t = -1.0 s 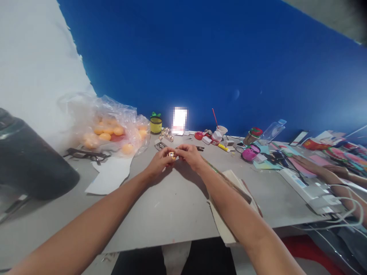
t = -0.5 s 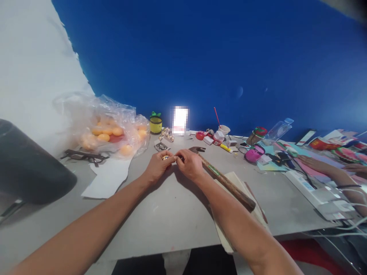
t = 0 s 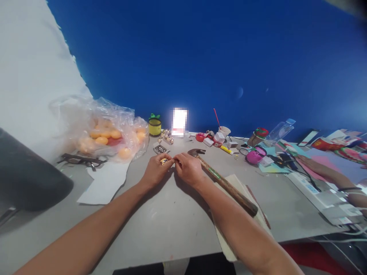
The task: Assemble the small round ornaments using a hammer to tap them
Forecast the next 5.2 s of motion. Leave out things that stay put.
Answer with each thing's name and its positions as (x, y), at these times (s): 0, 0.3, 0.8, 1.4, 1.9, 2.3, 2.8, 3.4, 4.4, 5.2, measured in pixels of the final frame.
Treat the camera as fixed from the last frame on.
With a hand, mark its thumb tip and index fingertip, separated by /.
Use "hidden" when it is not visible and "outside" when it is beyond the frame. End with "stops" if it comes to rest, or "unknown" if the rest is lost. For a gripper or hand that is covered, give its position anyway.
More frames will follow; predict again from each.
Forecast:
small round orange studded ornament: (164, 161) (163, 160) (165, 163) (165, 162) (170, 160) (174, 160) stops
left hand: (174, 161)/(172, 163) (171, 161)/(171, 162) (171, 162)/(173, 163) (172, 162)/(173, 163) (178, 163)/(175, 155) (180, 162)/(177, 154) (179, 165)/(178, 155) (177, 161)/(177, 155) (177, 160)/(175, 158) (176, 162)/(178, 158)
right hand: (176, 161)/(174, 162) (174, 159)/(170, 162) (171, 159)/(171, 161) (174, 158)/(175, 160) (178, 153)/(180, 155) stops

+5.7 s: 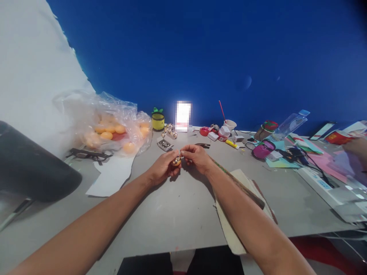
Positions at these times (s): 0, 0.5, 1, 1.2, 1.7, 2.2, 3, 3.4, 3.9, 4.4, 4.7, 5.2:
left hand: (180, 149)/(179, 162) (179, 150)/(179, 158) (181, 156)/(178, 158) (182, 154)/(178, 159) (183, 153)/(179, 159) (186, 156)/(180, 161) (184, 162)/(180, 155) (185, 160)/(183, 151) (184, 158)/(181, 151) (181, 166)/(178, 154) (186, 163)/(181, 153) (187, 162)/(183, 154)

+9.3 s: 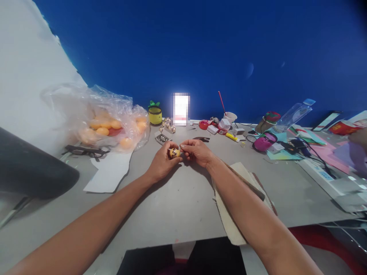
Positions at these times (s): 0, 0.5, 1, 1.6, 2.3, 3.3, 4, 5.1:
left hand: (182, 159)/(178, 150) (181, 160)/(175, 153) (182, 160)/(176, 154) (184, 158)/(175, 155) (184, 158)/(175, 154) (180, 159)/(178, 153) (179, 160)/(178, 157) (175, 160)/(175, 159)
right hand: (178, 147)/(181, 148) (175, 151)/(180, 151) (174, 152)/(179, 152) (175, 152)/(179, 152) (174, 153)/(178, 155) (173, 153)/(177, 156) (172, 155)/(178, 158) (177, 158)/(176, 160)

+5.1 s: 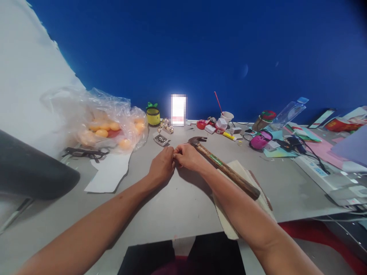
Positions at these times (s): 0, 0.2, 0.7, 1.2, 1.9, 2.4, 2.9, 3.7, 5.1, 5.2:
small round orange studded ornament: (174, 156) (172, 158) (173, 158) (172, 155) (169, 151) (167, 149) (164, 146) (161, 153) (167, 150) (166, 149)
left hand: (173, 160)/(173, 159) (175, 159)/(172, 159) (178, 160)/(178, 149) (175, 151)/(178, 147) (168, 140)/(175, 150) (159, 134)/(174, 145) (160, 136)/(170, 141) (158, 135)/(165, 149) (163, 138)/(172, 148) (163, 138)/(172, 145)
right hand: (175, 158)/(174, 160) (171, 156)/(174, 156) (169, 154)/(177, 155) (173, 148)/(179, 153) (178, 152)/(179, 155) (177, 150)/(179, 154) (176, 149)/(177, 153) (181, 159)/(180, 163) stops

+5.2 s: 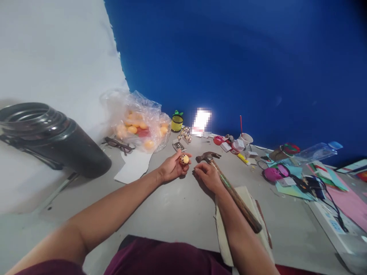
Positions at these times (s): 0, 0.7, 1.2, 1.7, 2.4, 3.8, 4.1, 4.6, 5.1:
small round orange studded ornament: (184, 160) (189, 160) (189, 158) (188, 161) (190, 167) (179, 161) (179, 160) (182, 165) (182, 160)
left hand: (184, 149)/(190, 156) (193, 168)/(194, 157) (192, 166)/(192, 156) (188, 165)/(194, 157) (192, 168)/(192, 165) (189, 161)/(187, 165) (187, 162)/(189, 163) (188, 165)/(191, 168) (189, 166)/(189, 157)
right hand: (195, 170)/(195, 173) (196, 171)/(195, 174) (196, 172)/(194, 174) (208, 157)/(203, 164) (181, 146)/(179, 146) (193, 161)/(191, 165) (190, 163)/(187, 165) (188, 164)/(192, 166) (194, 157)/(194, 160)

